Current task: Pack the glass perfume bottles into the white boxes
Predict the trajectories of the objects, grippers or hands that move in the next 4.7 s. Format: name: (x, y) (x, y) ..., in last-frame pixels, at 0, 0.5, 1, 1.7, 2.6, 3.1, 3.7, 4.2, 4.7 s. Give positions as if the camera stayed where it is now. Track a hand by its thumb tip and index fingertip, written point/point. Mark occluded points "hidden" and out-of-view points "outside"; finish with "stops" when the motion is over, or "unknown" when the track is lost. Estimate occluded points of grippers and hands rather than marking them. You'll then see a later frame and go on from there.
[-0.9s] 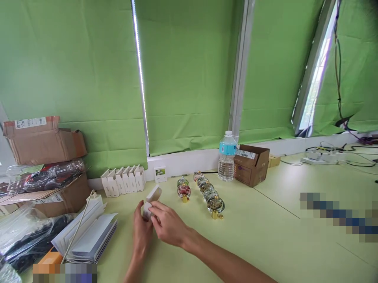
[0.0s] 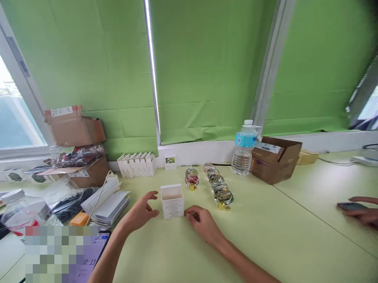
white box with red picture: (172, 203) (172, 203) (172, 203) (172, 203) (172, 203) (172, 203) (171, 201) (174, 202) (187, 232)
white cardboard insert: hidden (99, 199) (101, 195) hidden (173, 207) (182, 226) (187, 240) (191, 218) (202, 193)
left hand: (158, 211)/(159, 195) (131, 209)/(125, 201) (117, 196)/(111, 191) unknown
right hand: (187, 214)/(183, 217) (185, 217)/(183, 221) (186, 216)/(182, 219) (175, 241)/(173, 210) (189, 211)/(179, 209) (186, 226)/(183, 216) (189, 230)/(185, 216) (198, 203)/(195, 202) (215, 184)/(211, 185)

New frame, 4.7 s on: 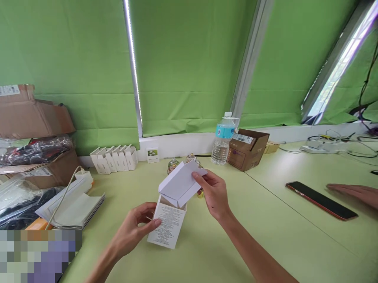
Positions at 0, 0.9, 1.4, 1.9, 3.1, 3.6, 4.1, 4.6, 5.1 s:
white box with red picture: (167, 224) (164, 219) (168, 224) (161, 200) (150, 192) (144, 189) stops
white cardboard insert: (182, 183) (177, 189) (178, 198) (169, 213) (149, 186) (144, 182) stops
pink glass perfume bottle: (174, 171) (174, 171) (174, 171) (174, 171) (174, 171) (174, 171) (174, 184) (168, 201) (167, 205)
gold bottle cap: (174, 179) (174, 179) (174, 179) (174, 179) (174, 179) (174, 179) (171, 193) (169, 211) (170, 219)
left hand: (162, 220)/(166, 207) (156, 219)/(158, 196) (158, 227)/(164, 209) (151, 215)/(158, 205) (148, 205)/(148, 195) (141, 201)/(140, 191) (141, 200)/(140, 190) (138, 197)/(130, 188) (161, 211)/(159, 202)
right hand: (195, 173)/(192, 175) (190, 180)/(188, 183) (188, 188)/(184, 185) (184, 208)/(171, 212) (179, 188)/(178, 175) (173, 170)/(174, 166) (177, 186)/(175, 181) (174, 202)/(168, 193) (179, 205)/(174, 201)

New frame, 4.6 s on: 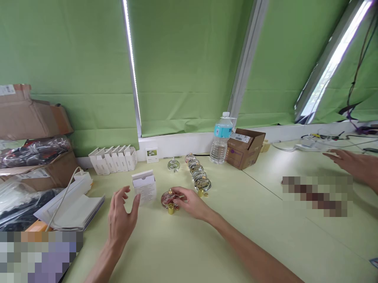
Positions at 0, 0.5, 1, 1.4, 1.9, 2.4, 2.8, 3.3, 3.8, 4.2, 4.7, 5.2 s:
pink glass perfume bottle: (169, 200) (167, 204) (166, 205) (167, 209) (165, 208) (164, 209) (166, 208) (168, 209) (168, 207) (168, 209) (164, 210) (166, 212)
gold bottle cap: (171, 210) (172, 217) (172, 217) (172, 217) (172, 217) (172, 217) (172, 217) (172, 217) (182, 207) (175, 191) (169, 198) (169, 201)
small gold spray nozzle: hidden hidden (179, 195) (169, 198) (169, 198) (169, 198) (169, 197) (170, 197) (170, 197) (169, 198) hidden hidden
left hand: (139, 197)/(131, 188) (162, 210)/(160, 201) (162, 212)/(162, 205) (164, 214)/(166, 208) stops
right hand: (174, 201)/(168, 192) (180, 204)/(174, 200) (179, 196)/(178, 196) (171, 199)/(167, 198) (172, 200)/(165, 203) (169, 202)/(165, 203) (171, 198)/(166, 200) (173, 203)/(179, 208) (181, 210)/(179, 212) (176, 194)/(176, 186) (169, 202)/(168, 203) (169, 211)/(171, 202)

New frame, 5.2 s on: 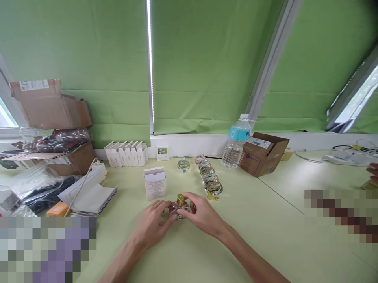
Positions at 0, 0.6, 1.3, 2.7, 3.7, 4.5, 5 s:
white box with red picture: (155, 184) (156, 183) (178, 204) (181, 202) stops
pink glass perfume bottle: (178, 210) (178, 207) (182, 198) (180, 206) (181, 203) hidden hidden
gold bottle cap: (180, 200) (182, 198) (203, 196) (188, 206) (185, 200) hidden hidden
left hand: (173, 214)/(174, 206) (153, 186)/(151, 176) (169, 209)/(178, 209) (175, 214)/(178, 199) (174, 211)/(182, 202) (172, 203)/(174, 192) (173, 203)/(177, 197)
right hand: (179, 210)/(180, 201) (178, 207)/(186, 209) (195, 203)/(193, 190) (186, 212)/(181, 205) (189, 213)/(183, 205) (193, 200)/(184, 193) (193, 200)/(184, 194)

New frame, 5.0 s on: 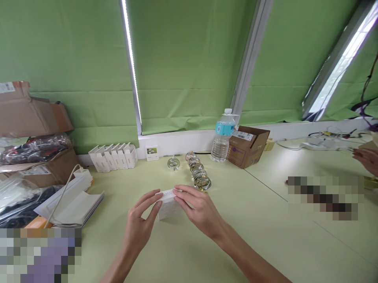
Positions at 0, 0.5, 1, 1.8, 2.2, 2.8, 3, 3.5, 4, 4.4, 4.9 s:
white box with red picture: (169, 204) (169, 205) (169, 204) (164, 201) (163, 203) (159, 200) (153, 195) (145, 183) (155, 157) (162, 150) (159, 151)
left hand: (160, 204)/(164, 197) (160, 204)/(164, 196) (158, 206)/(164, 196) (161, 206)/(161, 198) (164, 215)/(155, 191) (155, 208)/(154, 197) (149, 204)/(148, 191) (144, 198)/(139, 189) (143, 197)/(144, 195) (144, 197)/(146, 197) (145, 198)/(148, 200)
right hand: (179, 198)/(171, 193) (179, 197)/(171, 192) (180, 199)/(170, 193) (174, 209)/(170, 188) (163, 221)/(162, 202) (164, 205)/(165, 187) (158, 200)/(157, 177) (151, 186)/(147, 173) (152, 156)/(153, 151) (161, 149)/(163, 145) unknown

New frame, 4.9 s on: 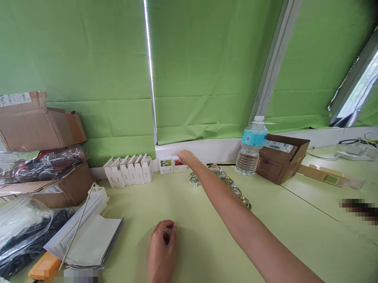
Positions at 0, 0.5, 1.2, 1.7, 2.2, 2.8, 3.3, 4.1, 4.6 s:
white perfume box: (147, 169) (147, 169) (147, 169) (148, 173) (163, 209) (185, 219) stops
left hand: (175, 227)/(177, 229) (175, 226)/(178, 229) (173, 228)/(178, 230) (169, 224)/(173, 224) (167, 226)/(160, 214) (176, 248)/(176, 222) (130, 224)/(131, 212) (99, 230)/(97, 229) (106, 229)/(100, 226)

